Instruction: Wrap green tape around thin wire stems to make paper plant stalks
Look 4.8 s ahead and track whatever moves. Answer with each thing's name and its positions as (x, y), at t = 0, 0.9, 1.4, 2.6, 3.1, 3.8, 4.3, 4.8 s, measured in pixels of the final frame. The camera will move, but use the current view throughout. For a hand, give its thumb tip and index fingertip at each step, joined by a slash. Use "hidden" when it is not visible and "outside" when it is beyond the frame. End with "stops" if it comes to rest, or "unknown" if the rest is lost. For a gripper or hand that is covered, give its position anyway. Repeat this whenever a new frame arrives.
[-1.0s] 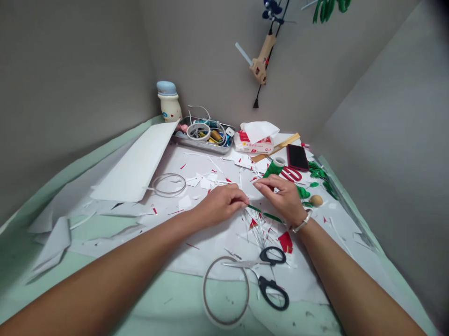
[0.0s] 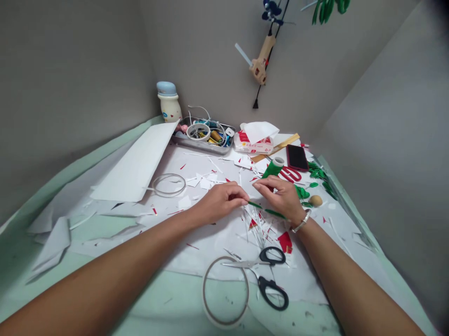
green-wrapped wire stem: (266, 209) (244, 188) (253, 203) (255, 198) (266, 219) (244, 181) (240, 186) (262, 192)
green thread spool: (274, 169) (261, 174) (268, 173) (270, 170) (269, 170) (267, 172) (272, 167) (271, 168)
left hand: (246, 202)/(249, 204) (232, 189)/(234, 192) (237, 201)/(242, 204) (235, 194)/(240, 197) (244, 209)/(250, 213) (227, 185)/(230, 187) (228, 188)/(231, 191) (242, 191)/(244, 193)
right hand: (257, 186)/(253, 188) (250, 195)/(246, 196) (252, 193)/(247, 194) (257, 186)/(252, 187) (255, 190)/(250, 190) (247, 200)/(241, 199) (251, 192)/(245, 192) (250, 191)/(245, 194)

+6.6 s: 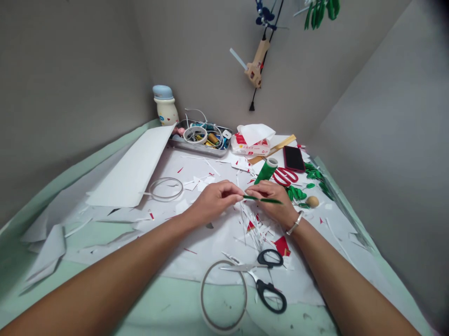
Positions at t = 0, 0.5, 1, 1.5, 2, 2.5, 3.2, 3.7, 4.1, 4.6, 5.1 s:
green-wrapped wire stem: (262, 199) (244, 192) (260, 191) (238, 194) (263, 203) (244, 182) (246, 195) (260, 220) (248, 183) (253, 208) (247, 179)
left hand: (242, 198)/(244, 200) (229, 193)/(232, 195) (239, 193)/(241, 194) (229, 194)/(233, 195) (243, 199)/(246, 200) (229, 188)/(232, 189) (232, 195)/(237, 196) (241, 208)/(246, 212) (234, 188)/(233, 189) (235, 204)/(240, 206) (232, 186)/(231, 186)
right hand: (249, 193)/(245, 195) (243, 203)/(240, 201) (247, 195)/(243, 197) (245, 201)/(242, 200) (250, 193)/(245, 195) (243, 204)/(239, 203) (252, 190)/(247, 190) (250, 192)/(246, 195) (241, 205)/(237, 206) (250, 194)/(245, 194) (239, 206)/(236, 207)

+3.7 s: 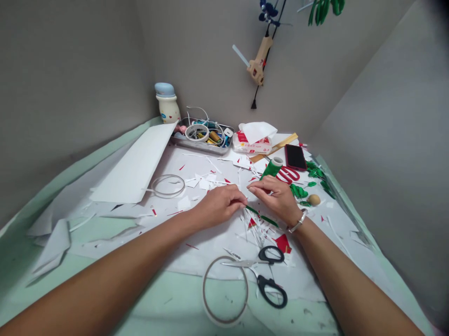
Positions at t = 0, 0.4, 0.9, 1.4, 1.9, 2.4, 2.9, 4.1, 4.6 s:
green-wrapped wire stem: (262, 217) (249, 180) (254, 205) (248, 177) (258, 210) (245, 178) (260, 212) (263, 192) (244, 187)
left hand: (242, 205)/(247, 209) (235, 184)/(235, 186) (237, 200)/(241, 203) (233, 182)/(233, 183) (239, 203)/(244, 205) (230, 183)/(230, 184) (241, 205)/(244, 208) (243, 193)/(243, 195) (229, 191)/(231, 193)
right hand: (252, 189)/(248, 191) (242, 201)/(239, 203) (252, 191)/(247, 191) (241, 203)/(237, 204) (251, 189)/(247, 190) (240, 205)/(237, 204) (251, 188)/(247, 190) (250, 191)/(246, 195) (246, 196)/(243, 195)

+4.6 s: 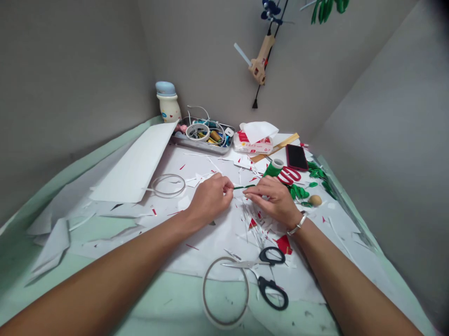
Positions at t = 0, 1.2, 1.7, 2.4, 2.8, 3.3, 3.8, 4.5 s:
green-wrapped wire stem: (245, 187) (264, 215) (246, 178) (266, 201) (250, 182) (248, 197) (241, 193) (244, 174)
left hand: (230, 191)/(232, 193) (244, 204)/(247, 207) (232, 184)/(232, 185) (245, 201)/(247, 202) (236, 187)/(235, 187) (239, 198)/(244, 197) (233, 193)/(237, 195) (226, 181)/(229, 183)
right hand: (247, 196)/(244, 195) (252, 191)/(248, 193) (241, 205)/(238, 205) (252, 188)/(248, 192) (241, 204)/(239, 204) (249, 193)/(245, 192) (246, 197)/(244, 197) (241, 203)/(239, 203)

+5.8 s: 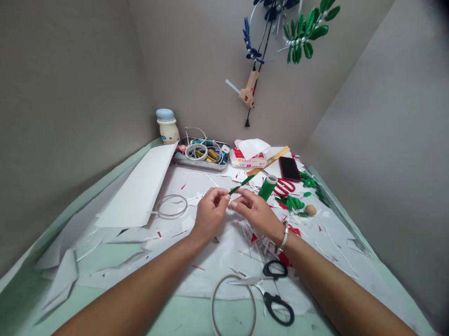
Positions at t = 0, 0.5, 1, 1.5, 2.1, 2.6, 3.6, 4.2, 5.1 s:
green-wrapped wire stem: (243, 183) (242, 199) (242, 198) (240, 204) (249, 195) (241, 208) (240, 205) (248, 194) (250, 194)
left hand: (229, 197)/(229, 198) (227, 199)/(232, 200) (226, 200)/(229, 201) (229, 204)/(232, 207) (238, 200)/(237, 202) (231, 207)/(234, 209) (231, 206)/(234, 208) (236, 200)/(235, 201) (238, 200)/(238, 201)
right hand: (233, 204)/(229, 193) (243, 211)/(240, 212) (247, 209)/(242, 209) (250, 207)/(245, 207) (244, 213)/(238, 213) (250, 209)/(244, 208) (250, 211)/(245, 209) (244, 217)/(238, 218) (245, 212)/(240, 214)

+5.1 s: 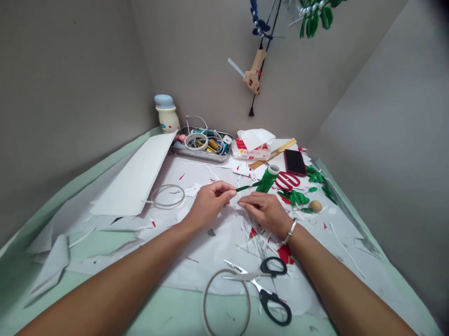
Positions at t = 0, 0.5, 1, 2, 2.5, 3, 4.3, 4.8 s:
green-wrapped wire stem: (249, 186) (239, 199) (252, 208) (242, 195) (250, 211) (264, 217) (253, 188) (243, 204)
green thread spool: (268, 179) (271, 179) (279, 178) stops
left hand: (236, 192)/(236, 193) (231, 199)/(234, 202) (236, 206)/(242, 208) (226, 195)/(230, 196) (232, 201)/(238, 202) (241, 209)/(246, 211) (236, 193)/(236, 193) (232, 202)/(237, 204)
right hand: (243, 205)/(238, 206) (247, 202)/(242, 201) (252, 195)/(247, 196) (240, 212)/(235, 211) (250, 197)/(245, 198) (254, 192)/(249, 192) (243, 206)/(237, 208) (246, 203)/(241, 202)

